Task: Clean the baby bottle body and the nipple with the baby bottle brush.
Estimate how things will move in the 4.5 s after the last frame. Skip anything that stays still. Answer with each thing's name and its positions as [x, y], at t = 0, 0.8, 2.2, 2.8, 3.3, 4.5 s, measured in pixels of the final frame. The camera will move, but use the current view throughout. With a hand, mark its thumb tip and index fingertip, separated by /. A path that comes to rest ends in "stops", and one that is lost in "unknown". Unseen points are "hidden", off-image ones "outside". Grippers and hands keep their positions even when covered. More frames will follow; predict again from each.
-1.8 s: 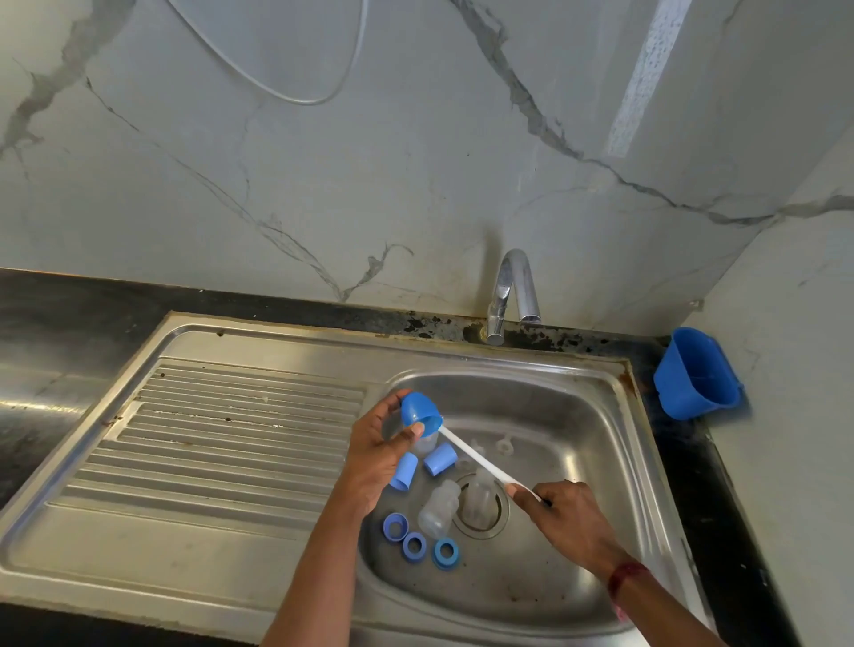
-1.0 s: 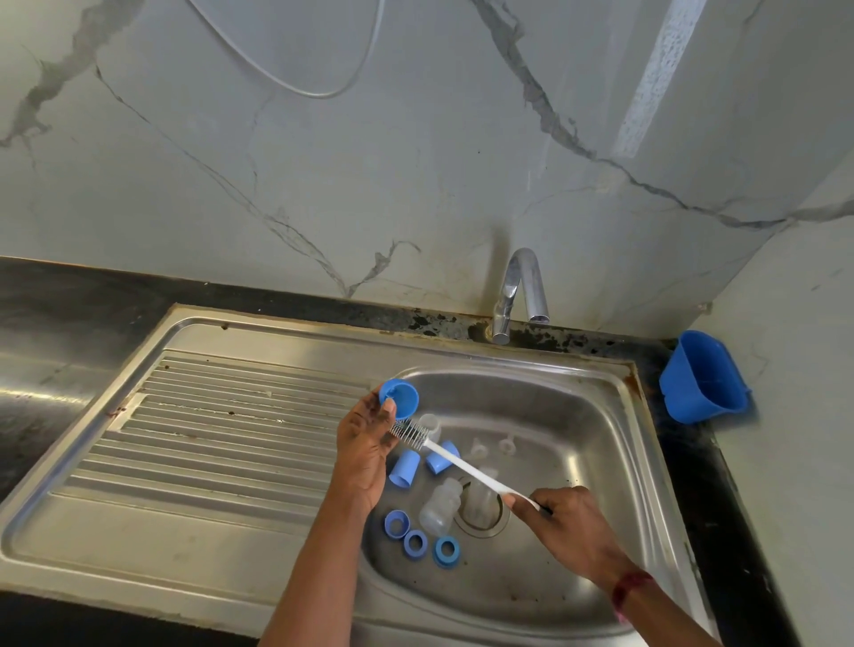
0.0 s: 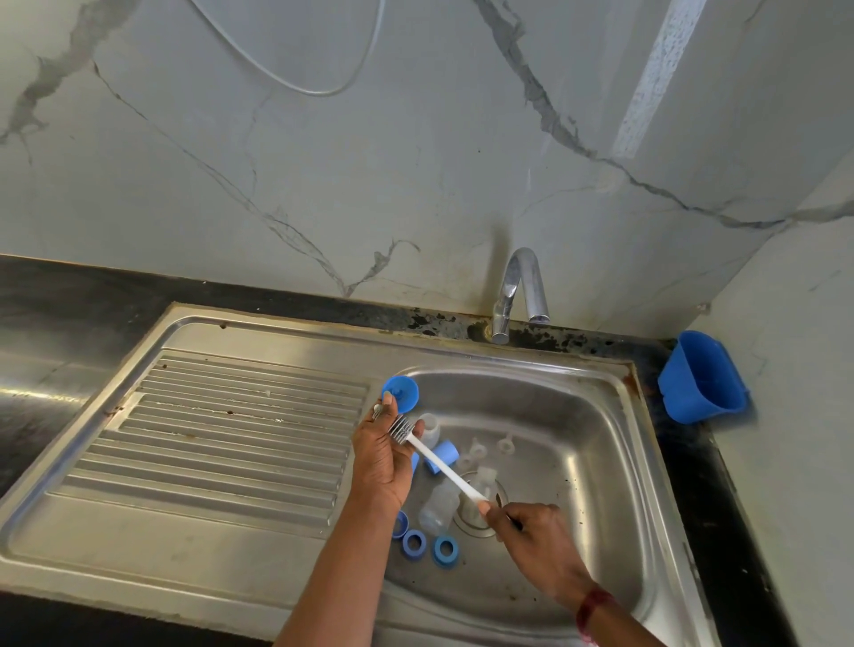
white bottle brush with grey grip: [468, 490] [458, 489] [496, 466] [494, 464] [505, 454] [526, 485]
blue dome-shaped bottle cap: [400, 394] [409, 395] [391, 439] [399, 448] [413, 431] [442, 455]
left hand: [392, 397]/[398, 394] [401, 398]/[409, 396] [410, 448]/[388, 419] [416, 453]/[360, 403] [426, 443]/[374, 394] [449, 468]/[410, 411]
right hand: [484, 502]/[513, 543] [471, 498]/[491, 546] [507, 471]/[554, 499] [505, 470]/[548, 489] [516, 460]/[561, 492] [541, 496]/[595, 539]

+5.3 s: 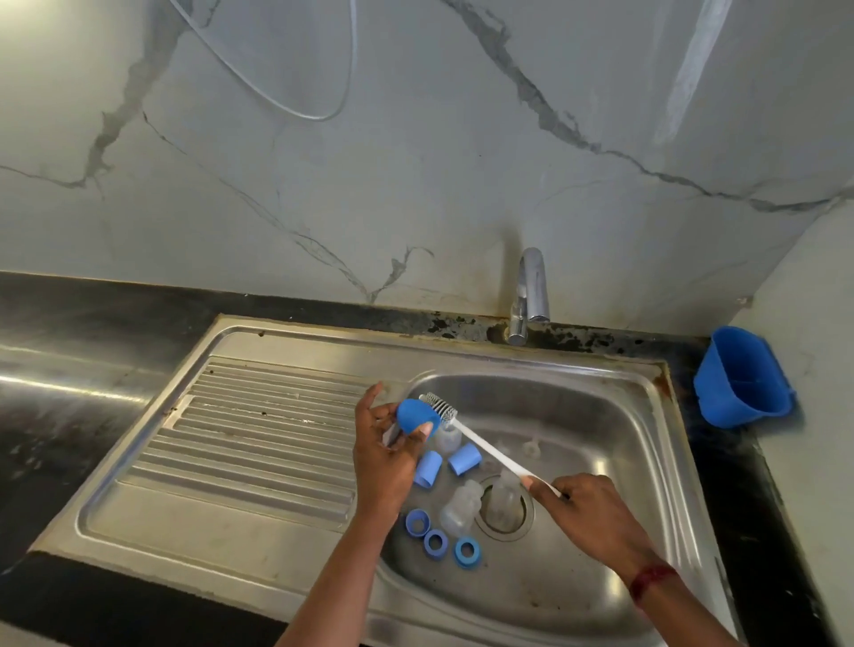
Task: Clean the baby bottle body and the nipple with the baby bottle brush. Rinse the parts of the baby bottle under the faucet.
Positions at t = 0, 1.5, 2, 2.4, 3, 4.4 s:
white bottle brush with grey grip: [515, 467] [535, 474] [534, 482] [532, 475] [524, 482] [824, 334]
blue dome-shaped bottle cap: [418, 416] [529, 528] [527, 517] stops
left hand: [429, 428]/[385, 386] [536, 518]/[528, 506] [525, 537]/[521, 521] [473, 515]/[474, 514] [444, 506]/[449, 504] [567, 407]/[559, 401]
right hand: [526, 477]/[577, 515] [537, 476]/[567, 507] [537, 484]/[562, 518] [532, 479]/[560, 512] [527, 496]/[552, 527] outside

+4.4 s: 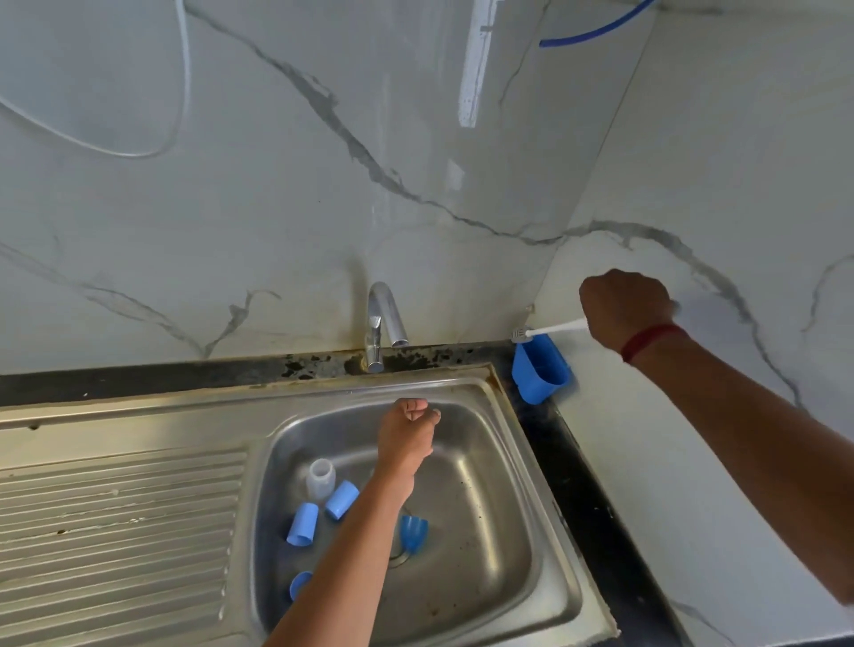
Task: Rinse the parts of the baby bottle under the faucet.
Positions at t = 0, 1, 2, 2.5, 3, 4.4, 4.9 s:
white bottle brush with grey grip: [578, 324] [571, 351] [584, 355] [579, 363] stops
chrome faucet lever: [374, 355] [374, 355] [374, 355] [374, 355] [374, 355] [369, 355] [357, 368]
left hand: [434, 416]/[428, 412] [433, 411]/[426, 403] [417, 425]/[412, 417] [325, 512]/[330, 498] [312, 496]/[316, 477] [335, 444]/[341, 428] [309, 471]/[317, 461]
right hand: [621, 318]/[606, 315] [586, 321]/[583, 326] [547, 354]/[545, 352] [412, 501]/[410, 483] [358, 500]/[355, 483] [402, 379]/[366, 351] [412, 416]/[395, 386]

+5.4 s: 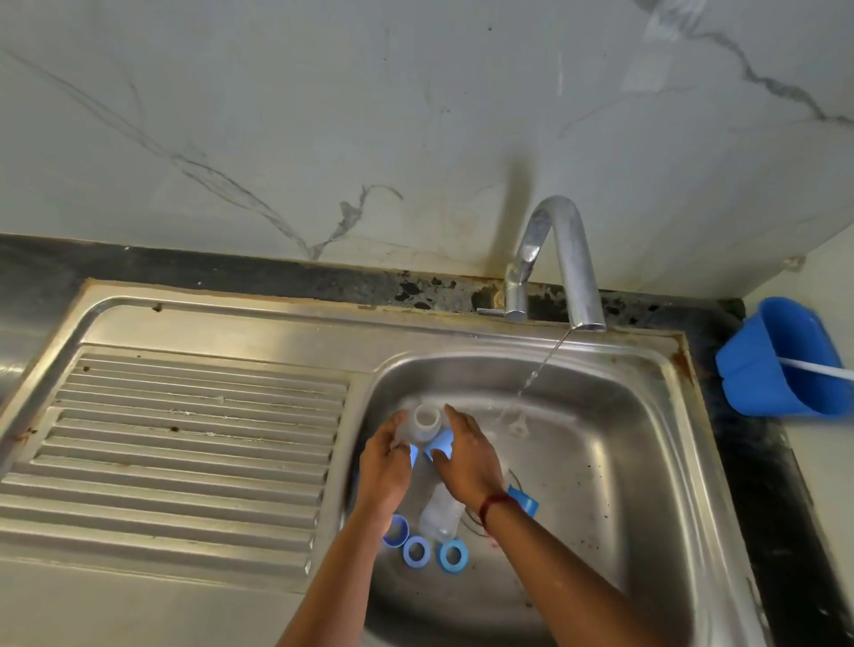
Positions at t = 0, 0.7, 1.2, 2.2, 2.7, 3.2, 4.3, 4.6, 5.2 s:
clear baby bottle body: [423, 424] [424, 417] [511, 412] [518, 396] [517, 400] [518, 400] [548, 390] [548, 394] [525, 377]
left hand: [400, 451]/[410, 413] [402, 445]/[404, 407] [459, 459]/[455, 430] [478, 425]/[474, 394] [471, 434]/[470, 407] [471, 428]/[477, 404] [518, 377]/[523, 394] [526, 416]/[518, 373] [490, 383]/[518, 409]
right hand: [437, 449]/[447, 404] [418, 430]/[434, 392] [501, 419]/[519, 386] [509, 413]/[520, 369] [505, 414]/[519, 370] [507, 411]/[523, 365] [556, 411]/[556, 371] [567, 373]/[557, 392] [530, 372]/[527, 354]

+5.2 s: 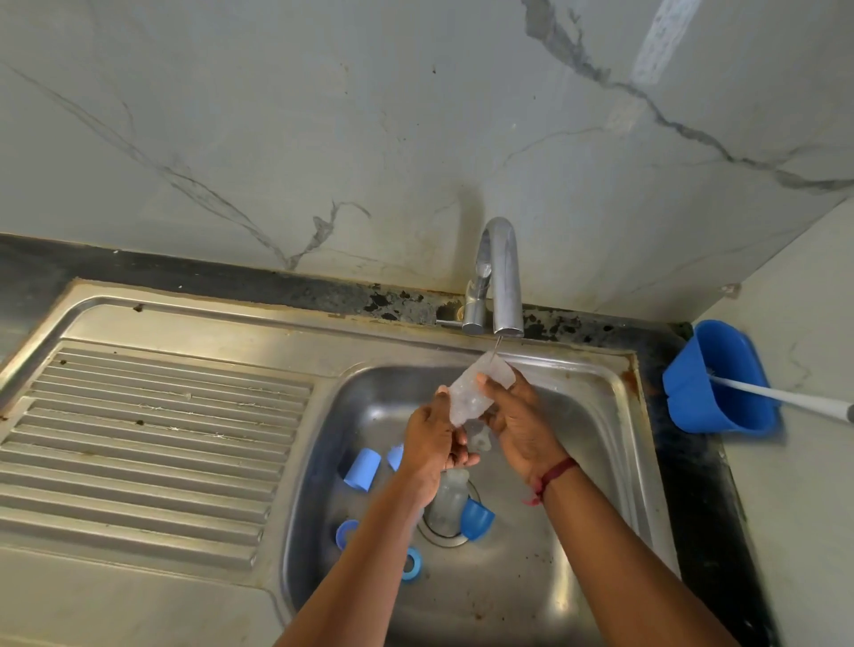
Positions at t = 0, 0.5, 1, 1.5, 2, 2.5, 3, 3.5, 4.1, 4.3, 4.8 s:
clear baby bottle body: [479, 387] [472, 387] [486, 390] [471, 399] [478, 425] [466, 414] [471, 400] [474, 439] [489, 471] [472, 471] [331, 421]
left hand: [442, 390]/[468, 416] [453, 398]/[463, 390] [470, 404]/[472, 379] [428, 404]/[426, 382] [429, 438]/[434, 405] [453, 452]/[458, 425] [428, 440]/[417, 402] [410, 443]/[413, 427] [406, 497]/[418, 484] [400, 497]/[409, 483] [253, 455]/[239, 440]
right hand: [478, 380]/[480, 364] [449, 403]/[467, 358] [465, 411]/[489, 369] [460, 424]/[473, 374] [464, 443]/[486, 417] [453, 429]/[470, 389] [455, 418]/[473, 379] [459, 457]/[483, 419] [487, 498]/[496, 447] [469, 501]/[481, 445] [315, 447]/[346, 379]

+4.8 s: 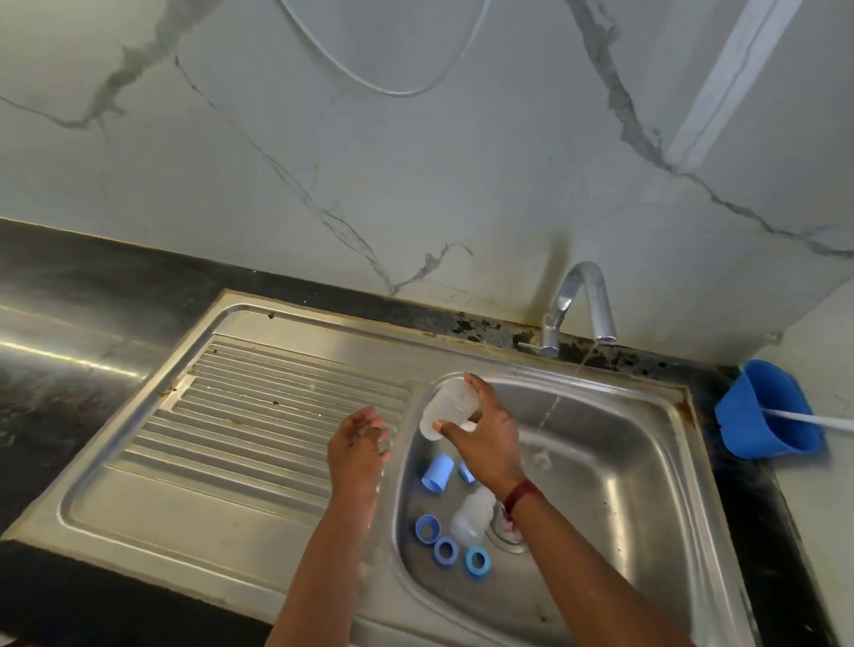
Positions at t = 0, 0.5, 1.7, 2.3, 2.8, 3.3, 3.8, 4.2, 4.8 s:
clear baby bottle body: [450, 407] [382, 371] [374, 371] stops
clear baby bottle body: [515, 512] [515, 512] [515, 512] [515, 512] [509, 514] [518, 484] [530, 460] [543, 423] [551, 426]
left hand: [385, 430]/[379, 414] [332, 410]/[321, 398] [429, 433]/[430, 423] [480, 461]/[482, 454] [480, 468]/[482, 462] [524, 496]/[509, 470] [527, 484]/[498, 444] [493, 439]/[500, 414] [507, 444]/[523, 413]
right hand: [437, 426]/[462, 376] [380, 390]/[385, 341] [457, 441]/[449, 411] [520, 487]/[531, 495] [511, 477]/[534, 491] [522, 453]/[530, 471] [519, 462]/[533, 447] [524, 435]/[546, 414] [532, 434]/[553, 410]

